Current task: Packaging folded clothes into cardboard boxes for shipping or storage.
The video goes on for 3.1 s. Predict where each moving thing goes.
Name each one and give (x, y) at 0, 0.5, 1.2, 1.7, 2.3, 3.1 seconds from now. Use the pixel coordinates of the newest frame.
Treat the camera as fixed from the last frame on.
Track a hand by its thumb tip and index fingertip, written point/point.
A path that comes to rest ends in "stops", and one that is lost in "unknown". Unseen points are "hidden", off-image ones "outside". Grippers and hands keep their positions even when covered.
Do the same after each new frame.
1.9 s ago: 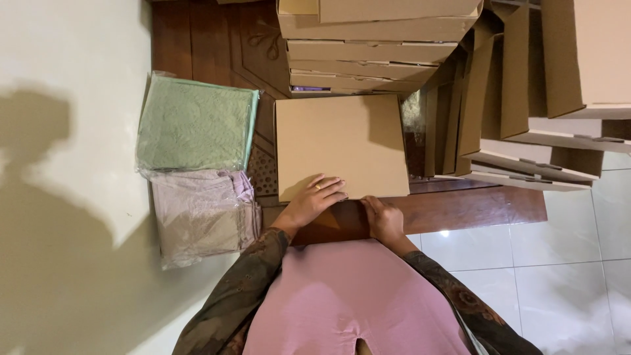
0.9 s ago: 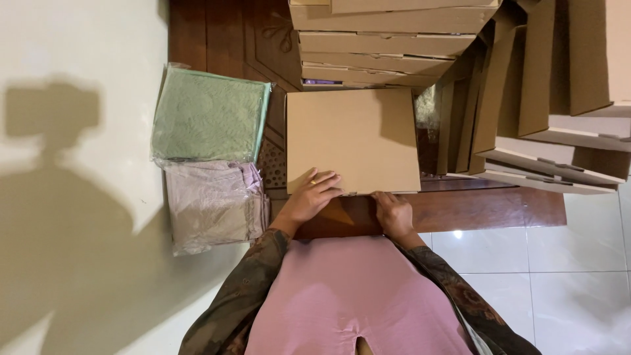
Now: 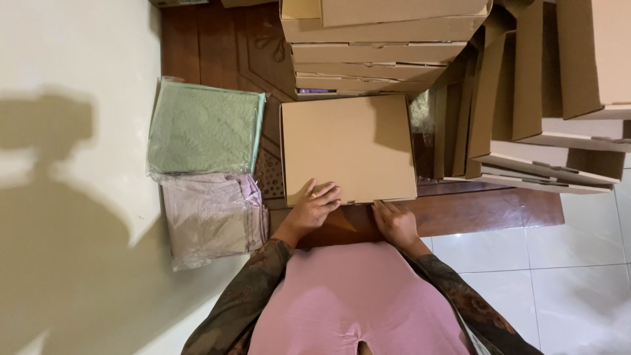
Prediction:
small closed cardboard box: hidden hidden outside outside outside (379, 155)
small closed cardboard box: (402, 11) (402, 11) (402, 11) (402, 11) (376, 25) hidden
left hand: (329, 208)/(340, 204) (336, 210)/(343, 204) (339, 204)/(344, 199) (319, 114)/(310, 85) outside (306, 230)/(296, 167)
right hand: (375, 207)/(376, 202) (371, 205)/(368, 200) (368, 198)/(373, 192) (456, 61)/(470, 45) outside (445, 206)/(452, 171)

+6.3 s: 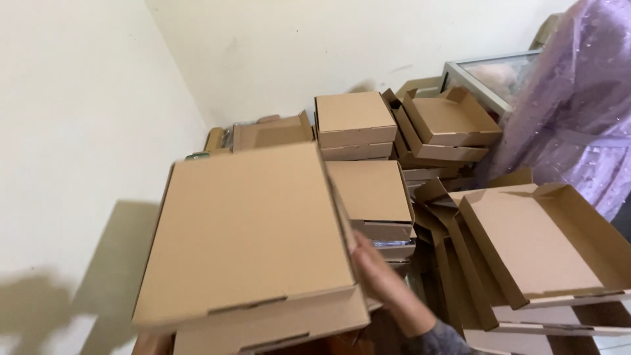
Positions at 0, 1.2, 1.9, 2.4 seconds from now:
large closed cardboard box: hidden (332, 227) (329, 240) (329, 240)
small closed cardboard box: (246, 237) (331, 139) (327, 149) (334, 150)
small closed cardboard box: (271, 325) (341, 200) (335, 208) (335, 208)
left hand: (174, 344)/(181, 329) (284, 212)/(285, 205) (267, 193)/(257, 187) (291, 190)/(278, 182)
right hand: (349, 243)/(348, 228) (390, 180)/(383, 188) (382, 187)/(397, 162) (383, 179)/(386, 160)

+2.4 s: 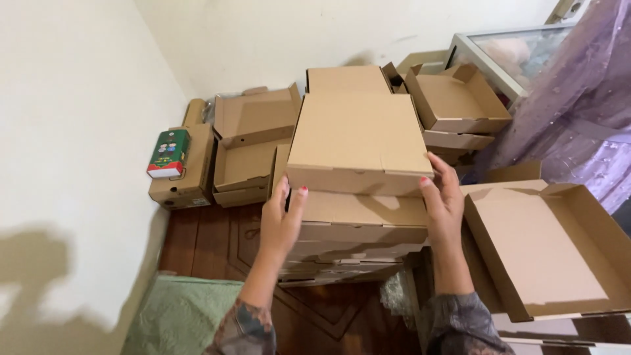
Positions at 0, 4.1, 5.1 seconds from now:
cardboard box with hinged lid: (251, 141) (211, 333) outside
left hand: (305, 189)/(286, 176) (146, 291)/(147, 284) (211, 315)/(213, 305)

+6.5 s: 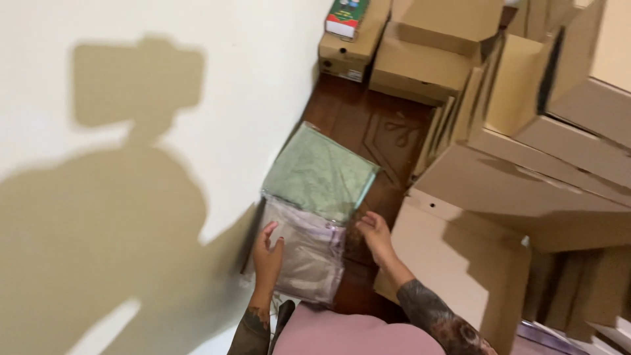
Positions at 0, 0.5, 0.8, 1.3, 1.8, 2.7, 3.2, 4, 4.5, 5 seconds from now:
cardboard box with hinged lid: (463, 261) (463, 261) (463, 261) (463, 261) (463, 261) (463, 261) (473, 264) (460, 280) (456, 282) (458, 264)
green garment in plastic bag: (320, 174) (308, 170) (314, 168) (394, 232) (460, 281) (569, 341) stops
left hand: (281, 238)/(277, 223) (276, 218)/(273, 203) (281, 201)/(276, 189) (343, 237)/(343, 222) (383, 270)/(380, 253) (395, 249)/(381, 222) (420, 173)/(414, 174) (391, 250)/(402, 221) (386, 287)/(393, 251) (387, 276)/(391, 243)
right hand: (357, 225)/(364, 212) (340, 192)/(347, 189) (348, 196)/(353, 183) (434, 268)/(442, 247) (460, 303)/(480, 297) (503, 289)/(545, 281) (579, 245)/(584, 239) (525, 319)/(533, 314) (486, 349)/(519, 331) (493, 330)/(512, 313)

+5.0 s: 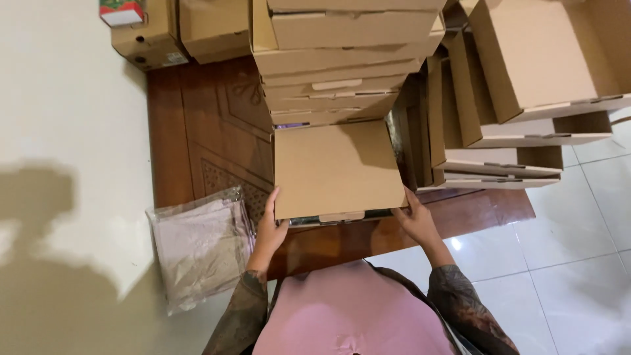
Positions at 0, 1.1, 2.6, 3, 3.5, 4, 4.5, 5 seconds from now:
cardboard box with hinged lid: (338, 172) (329, 165) stops
left hand: (290, 216)/(277, 187) (292, 222)/(283, 206) (324, 222)/(333, 214) stops
right hand: (393, 206)/(404, 184) (355, 213)/(345, 206) (352, 218)/(347, 211) (361, 218)/(365, 215) (357, 209)/(351, 210) (354, 207)/(349, 210) (358, 215)/(360, 202) (352, 212)/(348, 208)

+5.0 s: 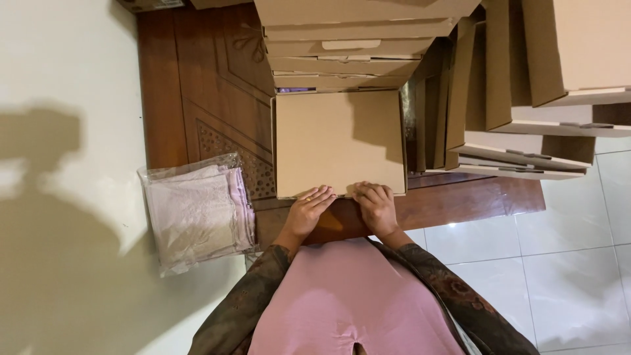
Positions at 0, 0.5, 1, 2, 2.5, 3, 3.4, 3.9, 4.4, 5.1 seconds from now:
small closed cardboard box: hidden outside outside outside outside outside outside outside outside (369, 35)
cardboard box with hinged lid: (339, 144) (340, 149) (338, 141) (334, 141) (334, 145) (334, 151) (330, 151) (330, 156) (319, 165) (319, 165)
left hand: (324, 202)/(334, 195) (334, 196)/(332, 188) (303, 130)/(272, 108) (289, 139)/(269, 125) (283, 189)/(272, 173) (286, 182)/(268, 166) (283, 184)/(267, 168) (279, 181)/(256, 168) outside (266, 87)/(247, 19)
right hand: (359, 197)/(355, 194) (361, 197)/(364, 182) (366, 133)/(393, 95) (378, 147)/(395, 131) (387, 183)/(398, 174) (378, 174)/(397, 157) (377, 172)/(396, 159) (379, 166)/(397, 143) outside (471, 95)/(460, 62)

